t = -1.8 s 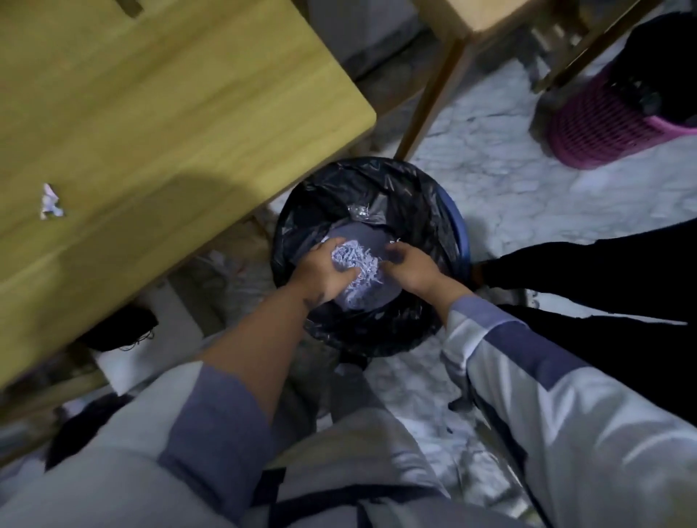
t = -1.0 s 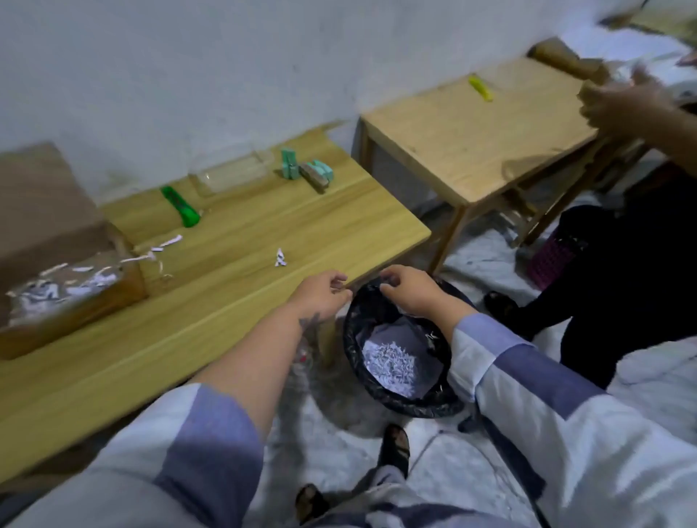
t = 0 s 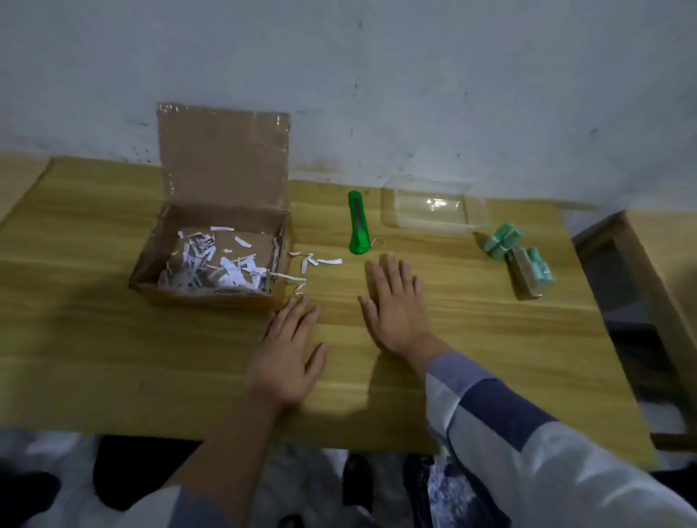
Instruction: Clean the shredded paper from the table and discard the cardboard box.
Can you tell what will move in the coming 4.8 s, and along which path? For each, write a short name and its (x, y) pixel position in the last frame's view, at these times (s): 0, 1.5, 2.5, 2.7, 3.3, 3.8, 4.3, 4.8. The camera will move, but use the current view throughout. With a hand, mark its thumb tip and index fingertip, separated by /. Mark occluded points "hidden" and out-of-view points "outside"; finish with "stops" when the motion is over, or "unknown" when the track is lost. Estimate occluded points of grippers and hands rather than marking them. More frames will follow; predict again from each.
small white paper scraps: hidden (450, 336) (555, 381) (557, 380) (528, 387) (583, 503) hidden hidden
left hand: (324, 345)/(317, 310) (421, 371)/(408, 321) (451, 343)/(452, 307) (461, 348)/(464, 311) (499, 367)/(502, 325) (497, 369)/(500, 327) (495, 367)/(499, 327) (402, 364)/(413, 333)
right hand: (364, 294)/(376, 261) (470, 372)/(453, 337) (470, 361)/(461, 342) (491, 375)/(483, 358) (541, 426)/(536, 406) outside/(589, 506) outside/(582, 501) (539, 438)/(519, 411)

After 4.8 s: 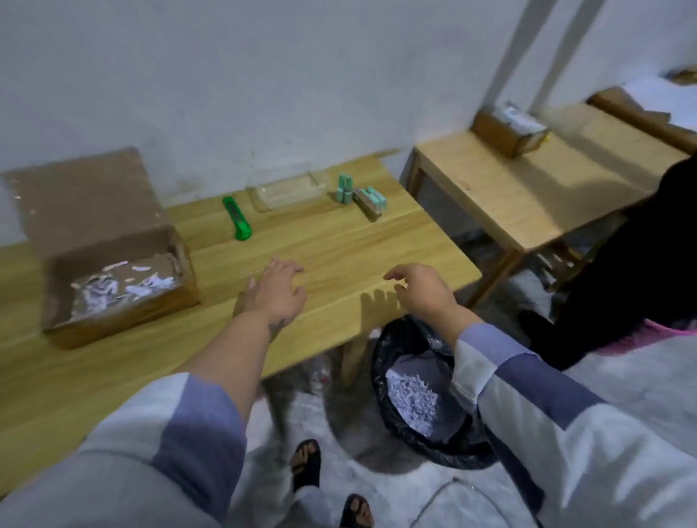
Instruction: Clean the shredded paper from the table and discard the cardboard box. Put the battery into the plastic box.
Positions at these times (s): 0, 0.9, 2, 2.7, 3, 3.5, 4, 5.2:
open cardboard box: (114, 278) (126, 273) (349, 277) (533, 390) (490, 398) (435, 399) (435, 399) hidden
left hand: (302, 285)/(302, 264) (90, 325)/(18, 287) (301, 313)/(282, 258) (515, 415)/(497, 366) (477, 404)/(453, 376) (429, 386)/(415, 374) (465, 358)/(455, 342) (285, 206)/(276, 193)
right hand: (399, 282)/(386, 276) (155, 220)/(166, 199) (415, 235)/(426, 205) (637, 372)/(642, 343) (570, 383)/(562, 371) (492, 390)/(483, 381) (505, 353)/(495, 344) (365, 206)/(358, 201)

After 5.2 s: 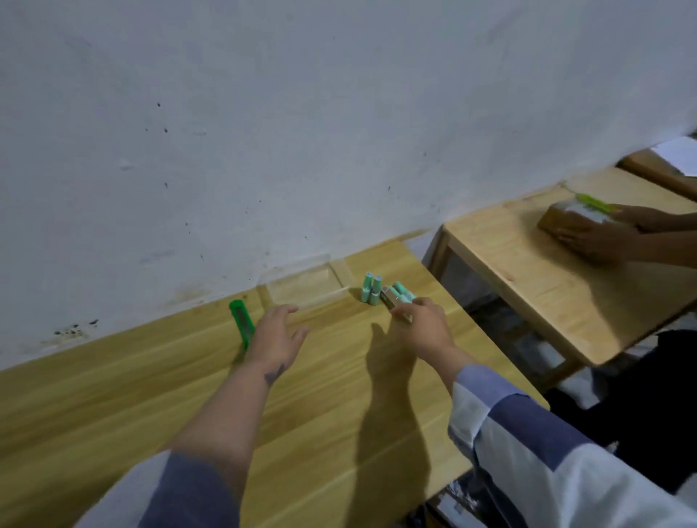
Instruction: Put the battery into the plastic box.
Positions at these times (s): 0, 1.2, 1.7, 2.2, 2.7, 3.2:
bunch of green batteries: (387, 293) (370, 255) (290, 289) (291, 293) (302, 288) (302, 289)
left hand: (308, 325)/(296, 306) (302, 301)/(263, 284) stops
right hand: (402, 320)/(392, 310) (359, 260)/(364, 254) (294, 298)/(288, 286) (308, 288)/(288, 273) (321, 285)/(308, 281) (312, 294)/(309, 283)

